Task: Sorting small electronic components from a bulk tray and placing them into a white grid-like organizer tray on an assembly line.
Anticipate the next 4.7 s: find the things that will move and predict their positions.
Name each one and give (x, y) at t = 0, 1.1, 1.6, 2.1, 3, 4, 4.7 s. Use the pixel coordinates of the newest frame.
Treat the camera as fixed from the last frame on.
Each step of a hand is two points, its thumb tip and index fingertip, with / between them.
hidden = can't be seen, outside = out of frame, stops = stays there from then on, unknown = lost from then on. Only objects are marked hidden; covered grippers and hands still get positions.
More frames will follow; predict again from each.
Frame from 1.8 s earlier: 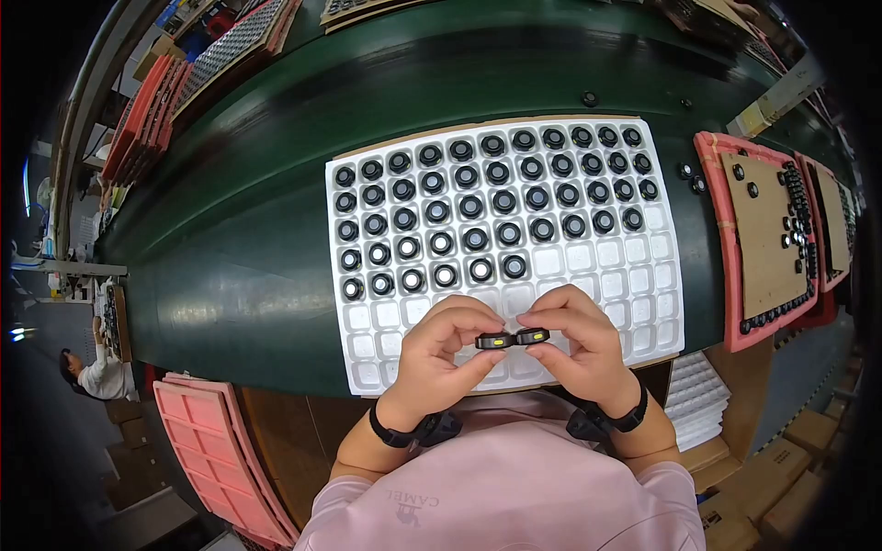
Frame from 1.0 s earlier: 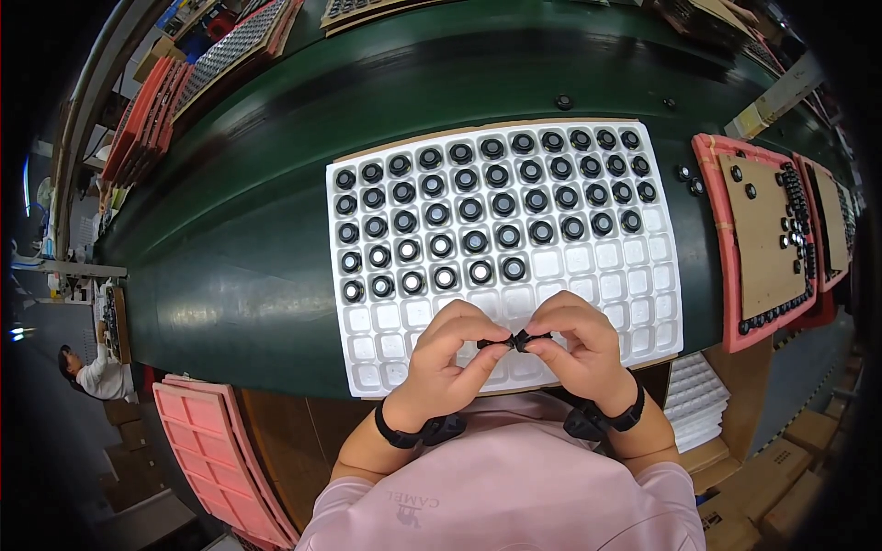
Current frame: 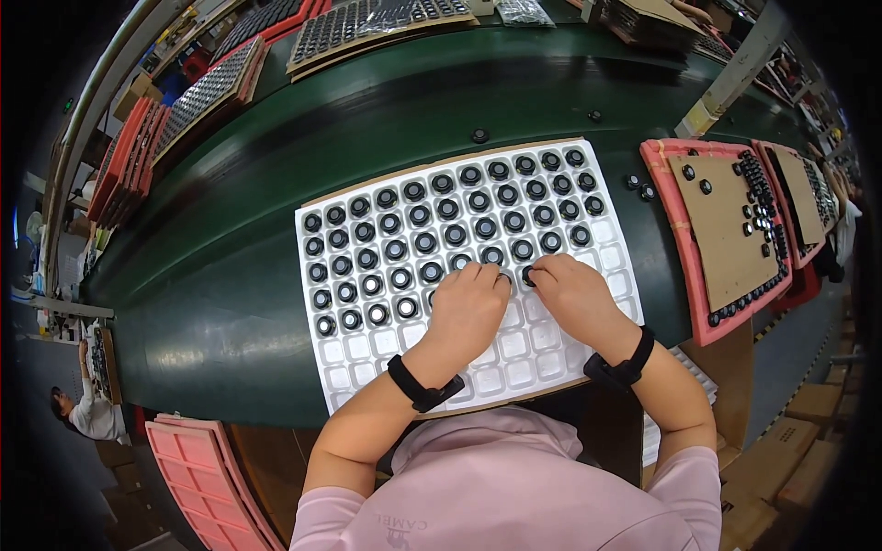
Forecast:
round black electronic component: (480, 135) (480, 135) (429, 136) (418, 136) (394, 338) (424, 346) (425, 344)
round black electronic component: (595, 116) (595, 116) (558, 112) (568, 146) (595, 322) (464, 337) (465, 339)
left hand: (494, 298)/(498, 284) (442, 229)/(439, 227) (429, 149)/(421, 145) (410, 154)/(404, 144) (369, 338)/(362, 321) (466, 367)/(461, 341) (462, 369)/(453, 331)
right hand: (544, 289)/(537, 277) (569, 214)/(568, 205) (562, 126)/(554, 115) (544, 124)/(538, 114) (526, 342)/(530, 315) (491, 364)/(489, 334) (494, 364)/(498, 336)

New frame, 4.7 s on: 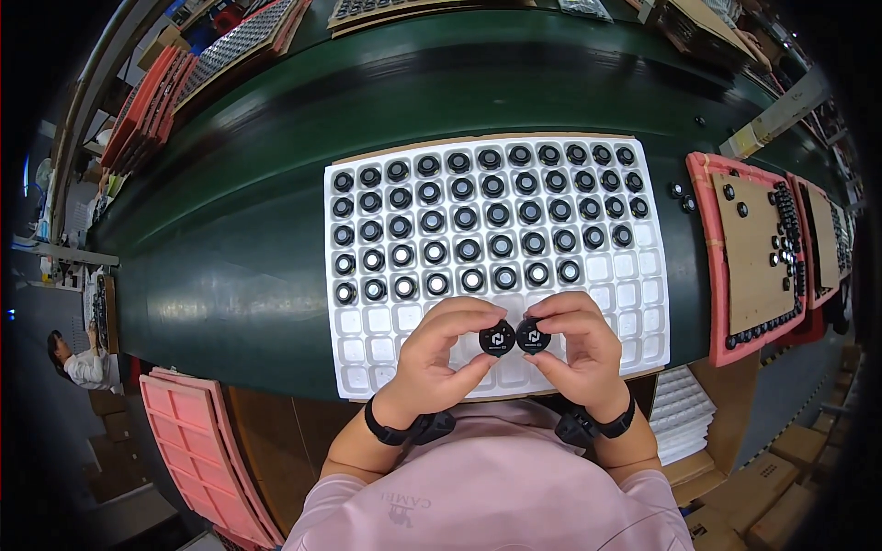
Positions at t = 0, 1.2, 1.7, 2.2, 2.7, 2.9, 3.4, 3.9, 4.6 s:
round black electronic component: (496, 337) (495, 339) (497, 336) (497, 337) (500, 324) (496, 320) (493, 324) (540, 333) (597, 268)
round black electronic component: (533, 335) (537, 335) (533, 333) (533, 333) (587, 290) (645, 242) (642, 234) stops
left hand: (492, 358)/(492, 317) (498, 350)/(503, 325) (501, 345)/(499, 321) (501, 347)/(500, 326) (503, 338)/(501, 313) (499, 335)/(494, 304) (495, 337)/(490, 307) (537, 345)/(534, 319) (501, 353)/(502, 331)
right hand: (527, 357)/(538, 328) (530, 349)/(529, 327) (529, 345)/(523, 314) (523, 341)/(526, 323) (584, 304)/(581, 281) (652, 255)/(647, 235) (650, 248)/(649, 236) (593, 312)/(589, 297) (608, 280)/(606, 266)

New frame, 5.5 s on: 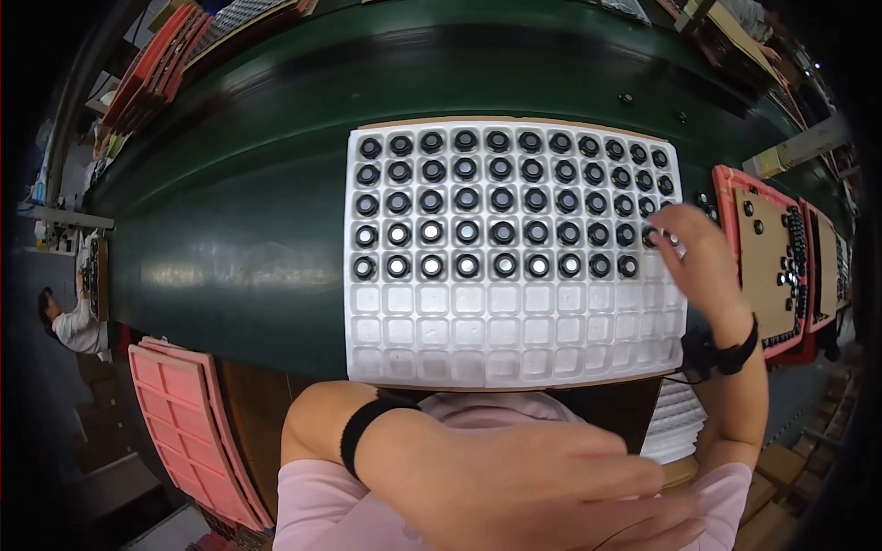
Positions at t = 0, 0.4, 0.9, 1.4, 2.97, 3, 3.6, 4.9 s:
round black electronic component: (626, 98) (626, 98) (604, 91) (592, 263) (552, 329) (551, 328) (549, 326) (650, 265)
left hand: outside/(659, 535) (512, 338)/(530, 307) (412, 316)/(399, 337) (459, 307)/(456, 308) (542, 347)/(555, 311) (543, 347)/(554, 310) (547, 329)/(551, 296) (491, 280)/(499, 263)
right hand: (666, 239)/(660, 223) (629, 116)/(624, 102) (612, 102)/(602, 89) (580, 280)/(583, 254) (554, 344)/(555, 317) (553, 344)/(554, 316) (549, 336)/(549, 315) (650, 283)/(651, 273)

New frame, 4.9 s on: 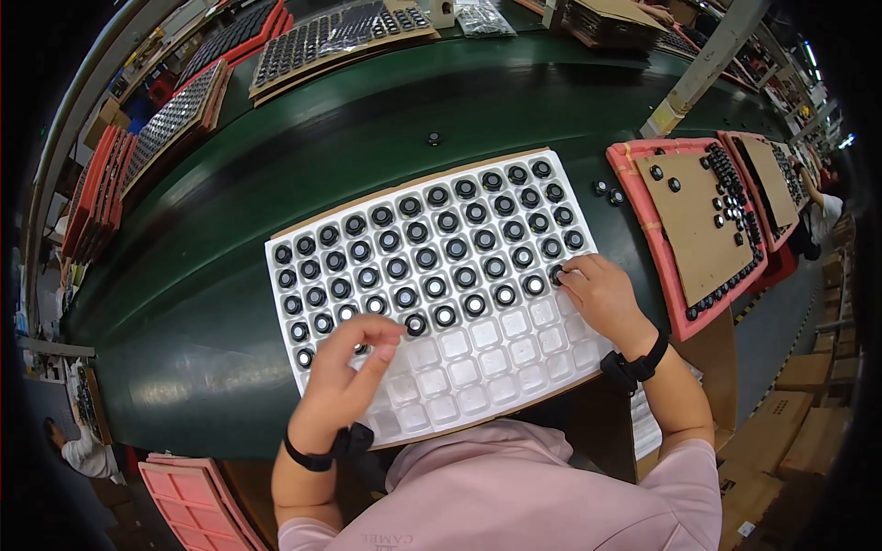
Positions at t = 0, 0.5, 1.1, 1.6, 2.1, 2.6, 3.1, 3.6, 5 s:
round black electronic component: (434, 139) (434, 139) (406, 128) (400, 134) (409, 352) (427, 420) (424, 401) (425, 380) (429, 377)
round black electronic component: (601, 187) (605, 194) (603, 194) (591, 290) (540, 315) (466, 365) (473, 372) (475, 362) (472, 369)
left hand: (390, 346)/(396, 330) (384, 191)/(388, 203) (403, 151)/(388, 137) (383, 153)/(375, 139) (343, 319)/(348, 316) (384, 368)/(374, 352) (446, 388)/(442, 367) (445, 389)/(443, 360) (453, 389)/(439, 359)
right hand: (568, 288)/(565, 279) (603, 202)/(603, 188) (597, 202)/(598, 180) (576, 308)/(576, 276) (526, 323)/(522, 303) (460, 373)/(453, 356) (477, 382)/(470, 362) (483, 380)/(477, 350) (482, 378)/(485, 350)

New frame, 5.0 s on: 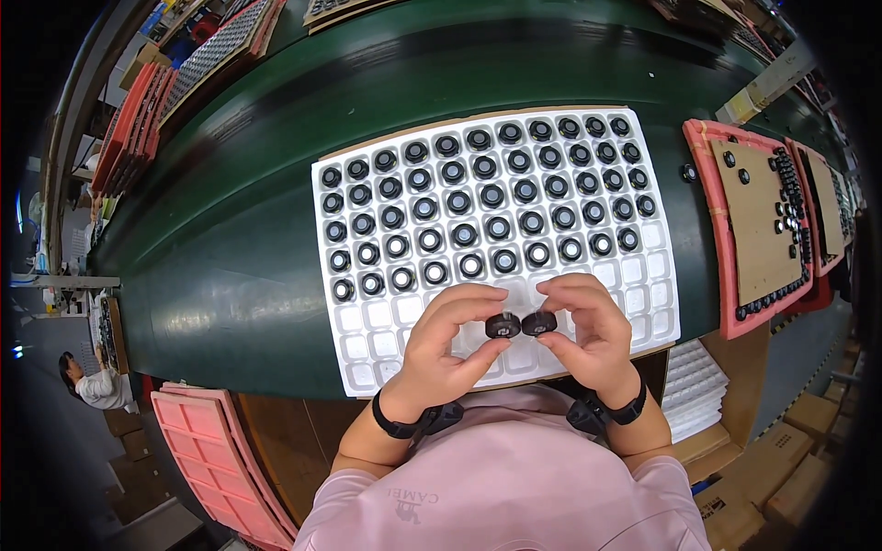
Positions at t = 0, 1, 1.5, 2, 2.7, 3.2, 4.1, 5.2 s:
round black electronic component: (503, 325) (500, 336) (502, 338) (480, 324) (440, 319) (442, 323) (409, 333) (347, 323)
round black electronic component: (539, 324) (536, 327) (536, 329) (595, 284) (651, 233) stops
left hand: (506, 344)/(498, 306) (506, 346)/(502, 321) (508, 347)/(506, 328) (490, 335)/(487, 315) (445, 323)/(431, 305) (444, 326)/(432, 306) (411, 335)/(397, 314) (349, 339)/(344, 326)
right hand: (540, 335)/(551, 304) (533, 341)/(532, 317) (531, 337)/(534, 322) (592, 300)/(592, 278) (650, 252)/(650, 238) (647, 252)/(647, 242) (650, 250)/(650, 259) (665, 253)/(662, 247)

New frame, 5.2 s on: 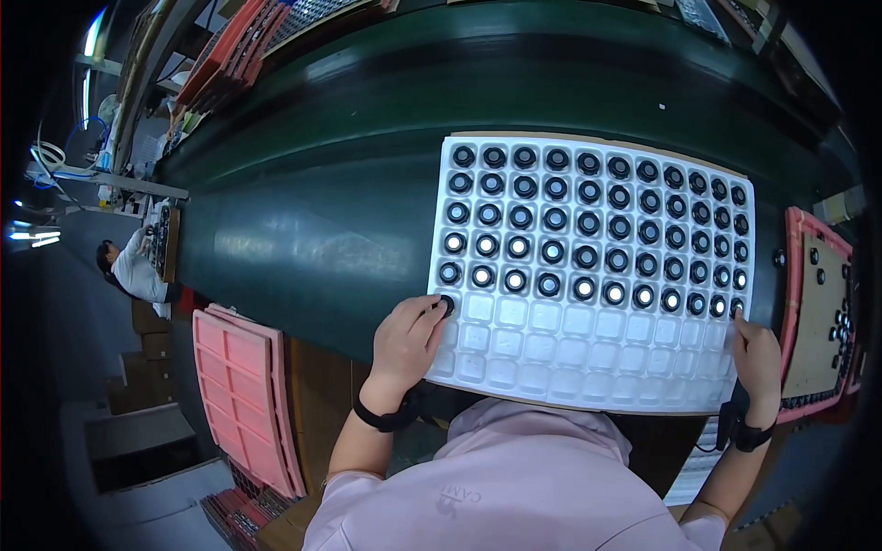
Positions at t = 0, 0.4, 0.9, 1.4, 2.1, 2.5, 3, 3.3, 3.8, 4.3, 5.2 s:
round black electronic component: (820, 275) (820, 275) (820, 275) (820, 275) (809, 193) (790, 225) (736, 291) (671, 349) (623, 358) (624, 362) (626, 370)
round black electronic component: hidden hidden hidden (820, 187) (820, 187) (804, 172) (799, 176) (688, 363) (617, 366) (613, 368) (604, 372)
left hand: (439, 321)/(440, 308) (445, 319)/(447, 309) (441, 318)/(440, 312) (460, 328)/(459, 323) (519, 357)/(521, 344) (504, 361)/(501, 348) (561, 345)/(566, 331) (628, 372)/(638, 349) (594, 367)/(604, 344) (568, 356)/(580, 333) (591, 378)/(603, 358)
right hand: (741, 327)/(740, 320) (743, 331)/(739, 317) (743, 325)/(739, 310) (816, 272)/(816, 258) (809, 197)/(806, 185) (793, 174)/(789, 167) (763, 191)/(760, 170) (656, 368)/(657, 336) (611, 370)/(615, 345) (636, 369)/(647, 346) (616, 386)/(625, 362)

